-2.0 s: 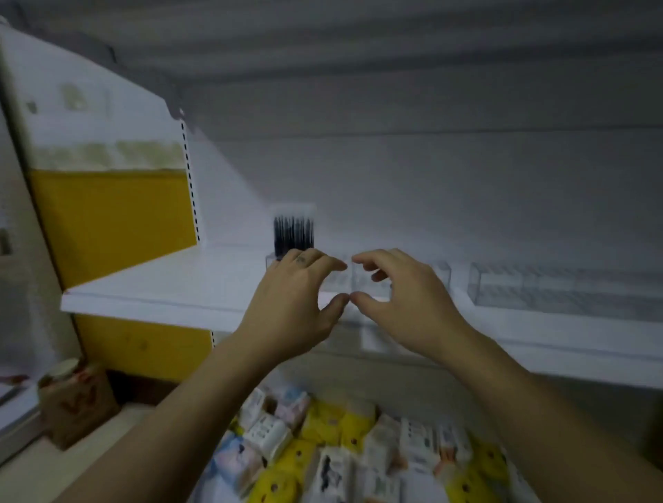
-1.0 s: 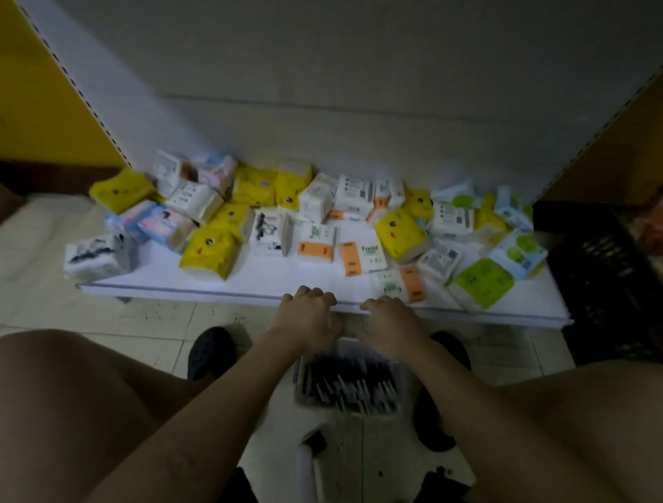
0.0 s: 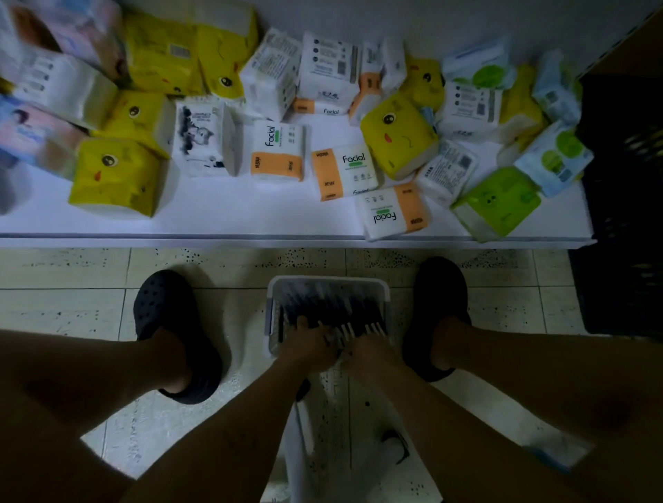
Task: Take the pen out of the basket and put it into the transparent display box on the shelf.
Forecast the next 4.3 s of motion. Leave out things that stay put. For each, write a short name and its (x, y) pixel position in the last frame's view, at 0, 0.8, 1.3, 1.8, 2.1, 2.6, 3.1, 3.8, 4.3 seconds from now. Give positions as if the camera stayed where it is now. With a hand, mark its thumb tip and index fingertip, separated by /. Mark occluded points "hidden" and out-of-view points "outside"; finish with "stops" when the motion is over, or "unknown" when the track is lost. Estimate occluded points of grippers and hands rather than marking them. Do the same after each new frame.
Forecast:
black pen with clear cap: hidden hidden hidden (349, 300) (328, 274) hidden hidden hidden hidden
black pen with clear cap: hidden hidden hidden (370, 313) (376, 276) hidden hidden hidden hidden
left hand: (335, 343)/(330, 328) (314, 334)/(315, 345) (323, 338)/(317, 304) (344, 341)/(351, 336) (319, 320)/(314, 327) unknown
right hand: (346, 357)/(349, 358) (347, 354)/(352, 364) (353, 355)/(361, 360) (381, 355)/(384, 366) (364, 333)/(366, 340) unknown

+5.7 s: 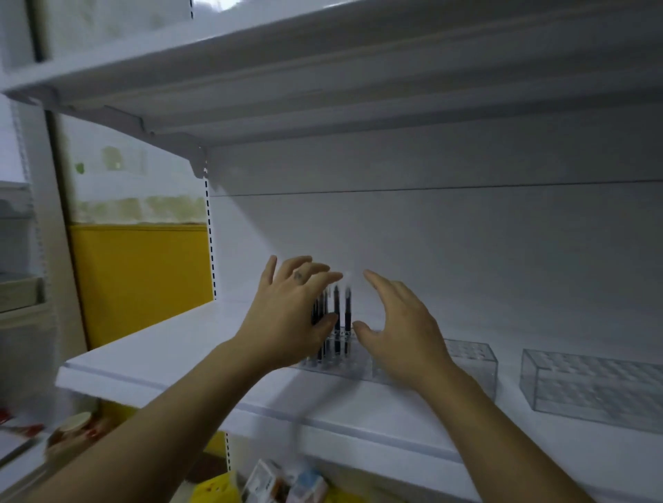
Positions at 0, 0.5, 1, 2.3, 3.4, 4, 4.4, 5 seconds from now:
black pen with clear cap: hidden hidden hidden hidden outside outside outside (339, 323)
black pen with clear cap: hidden hidden hidden hidden outside outside outside (385, 317)
left hand: (338, 312)/(343, 268) (381, 494)/(377, 444) outside outside outside outside outside/(390, 424) (351, 315)/(340, 256)
right hand: (352, 318)/(364, 263) outside/(403, 440) outside outside outside outside outside/(484, 416) (379, 311)/(393, 246)

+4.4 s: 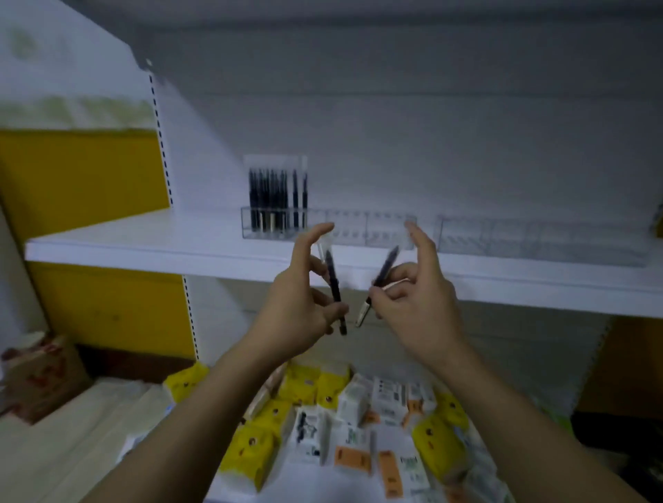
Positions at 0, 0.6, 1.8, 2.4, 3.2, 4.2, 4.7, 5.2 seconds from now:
black pen with clear cap: (335, 288) (300, 179) (294, 187) (294, 198) stops
black pen with clear cap: (379, 282) (335, 166) (308, 184) (304, 193) stops
left hand: (348, 305)/(337, 221) (309, 171)/(300, 117) (298, 170)/(295, 142) (296, 169)/(293, 154) (317, 209)/(315, 177) outside outside outside
right hand: (367, 287)/(399, 222) (330, 168)/(343, 108) (309, 179)/(310, 143) (304, 176)/(299, 153) (330, 224)/(331, 181) outside outside outside

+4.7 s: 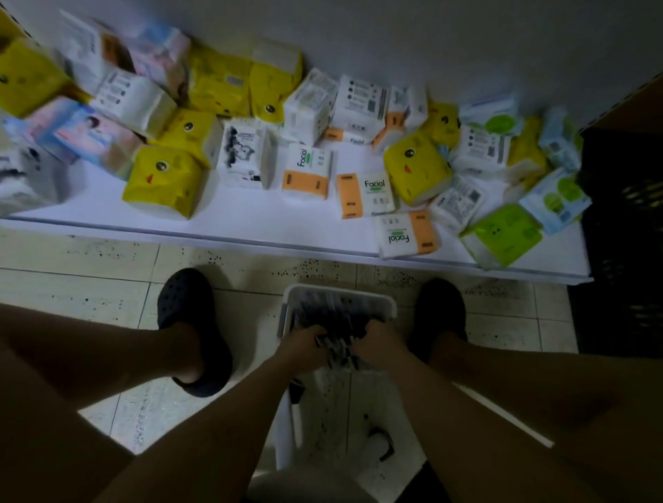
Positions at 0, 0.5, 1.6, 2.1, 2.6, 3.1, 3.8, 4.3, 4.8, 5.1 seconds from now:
black pen with clear cap: hidden hidden hidden (333, 319) (280, 243) hidden hidden hidden hidden hidden
black pen with clear cap: hidden hidden hidden (353, 322) (330, 256) hidden hidden hidden hidden hidden
left hand: (331, 348)/(326, 329) (337, 371)/(337, 335) (333, 347)/(327, 350) (334, 343)/(340, 328) (286, 260)/(280, 289) unknown
right hand: (354, 339)/(364, 347) (357, 358)/(362, 353) (374, 344)/(376, 355) (368, 348)/(361, 346) (342, 273)/(323, 283) unknown

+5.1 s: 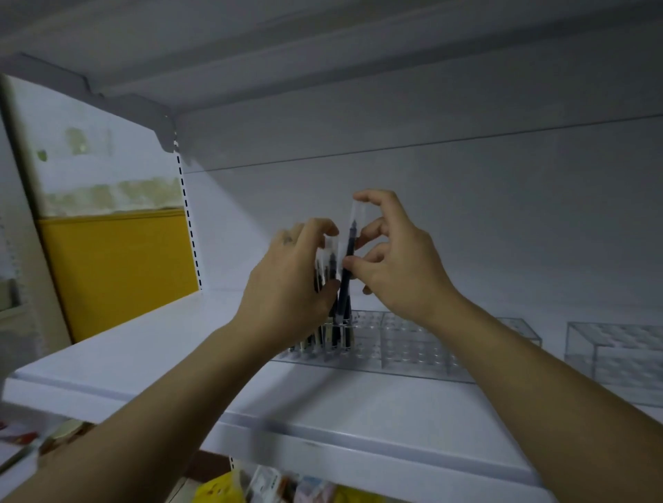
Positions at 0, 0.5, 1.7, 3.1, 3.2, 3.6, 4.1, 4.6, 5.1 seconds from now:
black pen with clear cap: (348, 259) (344, 274) (344, 332) hidden hidden hidden hidden hidden hidden
left hand: (338, 281)/(335, 231) (328, 272)/(320, 241) outside/(392, 420) outside outside outside outside outside outside
right hand: (343, 256)/(353, 194) (335, 271)/(334, 212) outside/(426, 392) outside outside outside outside outside outside

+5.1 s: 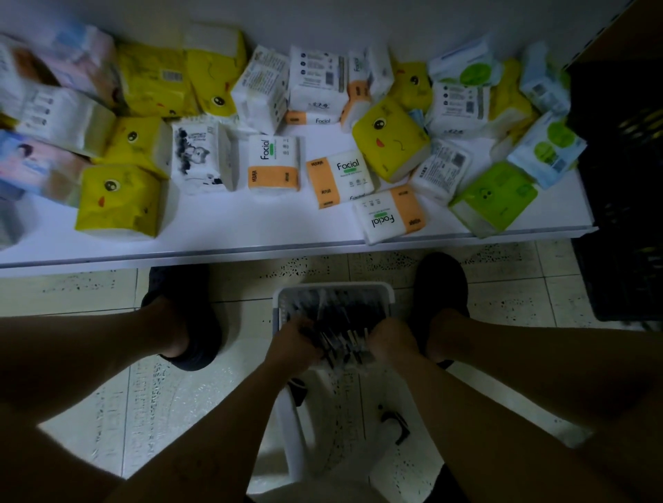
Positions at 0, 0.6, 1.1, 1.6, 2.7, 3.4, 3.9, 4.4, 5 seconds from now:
black pen with clear cap: hidden (331, 288) (230, 177) hidden hidden hidden hidden hidden hidden
black pen with clear cap: hidden (374, 307) (345, 181) hidden hidden hidden hidden hidden hidden
left hand: (319, 354)/(315, 328) (339, 307)/(337, 316) (243, 194)/(234, 178) unknown
right hand: (371, 338)/(376, 348) (373, 339)/(363, 334) (308, 210)/(309, 221) unknown

